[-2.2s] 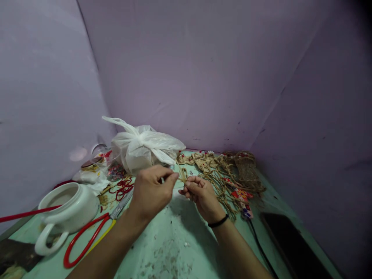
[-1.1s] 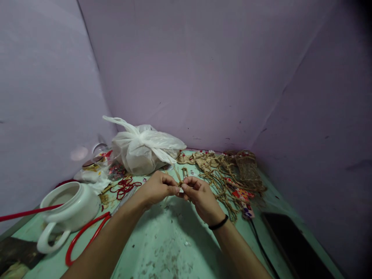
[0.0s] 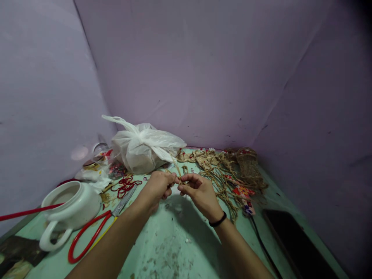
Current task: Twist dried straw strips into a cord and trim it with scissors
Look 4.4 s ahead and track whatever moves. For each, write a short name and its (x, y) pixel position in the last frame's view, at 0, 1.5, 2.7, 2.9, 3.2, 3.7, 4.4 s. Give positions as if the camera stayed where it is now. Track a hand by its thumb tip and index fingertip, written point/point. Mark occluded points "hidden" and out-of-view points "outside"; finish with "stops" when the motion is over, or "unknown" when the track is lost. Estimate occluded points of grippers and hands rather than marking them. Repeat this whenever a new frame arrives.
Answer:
twisted straw cord: (180, 178) (179, 182) (183, 185) (184, 183) (185, 185) (181, 188) (177, 182)
left hand: (179, 174)/(179, 182) (179, 180)/(179, 182) (186, 182)/(182, 184) (187, 185)/(185, 186) (182, 184)/(183, 192) (179, 184)/(183, 186) (170, 171)/(171, 177)
right hand: (177, 186)/(181, 181) (182, 182)/(180, 179) (181, 185)/(185, 183) (184, 181)/(188, 182) (185, 183)/(188, 183) (179, 188)/(183, 189) (180, 184)/(179, 183)

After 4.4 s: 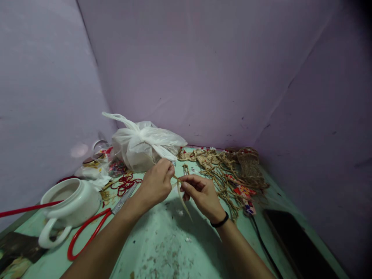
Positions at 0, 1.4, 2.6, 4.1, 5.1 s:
twisted straw cord: (178, 181) (186, 176) (177, 184) (183, 195) (182, 191)
left hand: (171, 170)/(172, 176) (189, 180)/(183, 178) (170, 172)/(170, 179) (180, 164)/(179, 165) (175, 170)/(178, 171)
right hand: (181, 183)/(180, 181) (187, 175)/(186, 177) (178, 182)/(180, 191) (195, 170)/(190, 169) (186, 162)/(186, 167)

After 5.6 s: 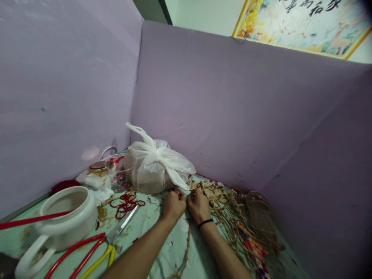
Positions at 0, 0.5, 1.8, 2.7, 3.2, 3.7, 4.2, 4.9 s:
twisted straw cord: (189, 229) (183, 233) outside outside outside (174, 269) (163, 246) outside
left hand: (183, 197)/(184, 199) (180, 190)/(182, 192) outside outside outside (145, 242)/(140, 245) unknown

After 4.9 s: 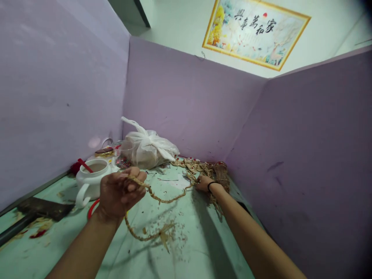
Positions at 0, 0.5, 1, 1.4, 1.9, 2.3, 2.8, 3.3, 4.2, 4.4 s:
twisted straw cord: (163, 201) (172, 174) (177, 210) (180, 202) (178, 198) (174, 206) (170, 208) (168, 210) (178, 195) (178, 192)
scissors with red and yellow handles: (96, 208) (96, 208) (96, 208) (96, 208) (96, 208) (96, 208) (96, 208) (96, 208) (136, 202) (147, 195)
left hand: (128, 179)/(124, 185) (157, 181)/(158, 185) (179, 202)/(178, 200) (179, 178)/(184, 180) (179, 170)/(178, 170) (177, 196)/(175, 199) (171, 193)/(169, 194) (167, 195)/(167, 197) (108, 217)/(107, 204) (126, 205)/(116, 193)
right hand: (196, 186)/(198, 181) (210, 131)/(211, 120) (183, 201)/(177, 210) (185, 212)/(173, 221) (180, 217)/(174, 223) (175, 224)/(168, 229) (173, 249)/(168, 224) (171, 243)/(165, 242) (183, 217)/(179, 216) (183, 215)/(179, 213)

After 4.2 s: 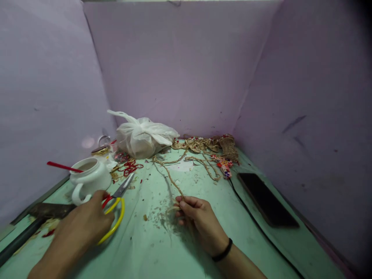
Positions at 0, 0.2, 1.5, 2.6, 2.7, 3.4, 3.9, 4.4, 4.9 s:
scissors with red and yellow handles: (115, 197) (112, 190) (163, 203) (153, 189) (153, 189) (164, 202) (163, 202) (162, 203) (156, 191)
left hand: (106, 211)/(106, 199) (117, 199)/(108, 189) (156, 213)/(165, 188) (153, 198)/(156, 193) (153, 198)/(156, 192) (157, 209)/(167, 186) (155, 207)/(167, 186) (154, 209)/(169, 189) (152, 201)/(163, 184)
right hand: (177, 202)/(176, 201) (178, 199)/(177, 197) (184, 199)/(184, 201) (177, 220)/(174, 210) (176, 217)/(173, 207) (184, 203)/(183, 192) (184, 207)/(183, 196) (187, 210)/(186, 201) (187, 196)/(181, 198)

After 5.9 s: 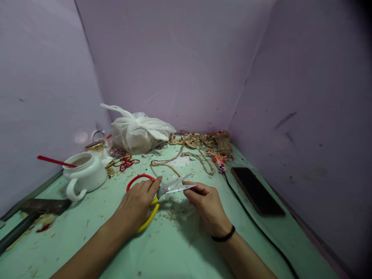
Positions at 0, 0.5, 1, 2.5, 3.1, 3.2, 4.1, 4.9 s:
twisted straw cord: (173, 169) (174, 169) (171, 167) (166, 170) (166, 171) (166, 171) (167, 173) (155, 196)
scissors with red and yellow handles: (158, 192) (157, 195) (158, 190) (155, 188) (157, 193) (158, 194) (157, 197) (136, 171)
left hand: (151, 199)/(162, 179) (150, 202)/(160, 184) (150, 199)/(161, 178) (148, 196)/(158, 176) (150, 200)/(161, 180) (152, 200)/(162, 180) (152, 203)/(162, 190) (151, 173)/(144, 166)
right hand: (184, 191)/(181, 184) (187, 187)/(187, 183) (185, 186)/(181, 184) (181, 188)/(177, 191) (181, 189)/(179, 190) (181, 189)/(179, 185) (182, 187)/(181, 186) (162, 226)/(156, 214)

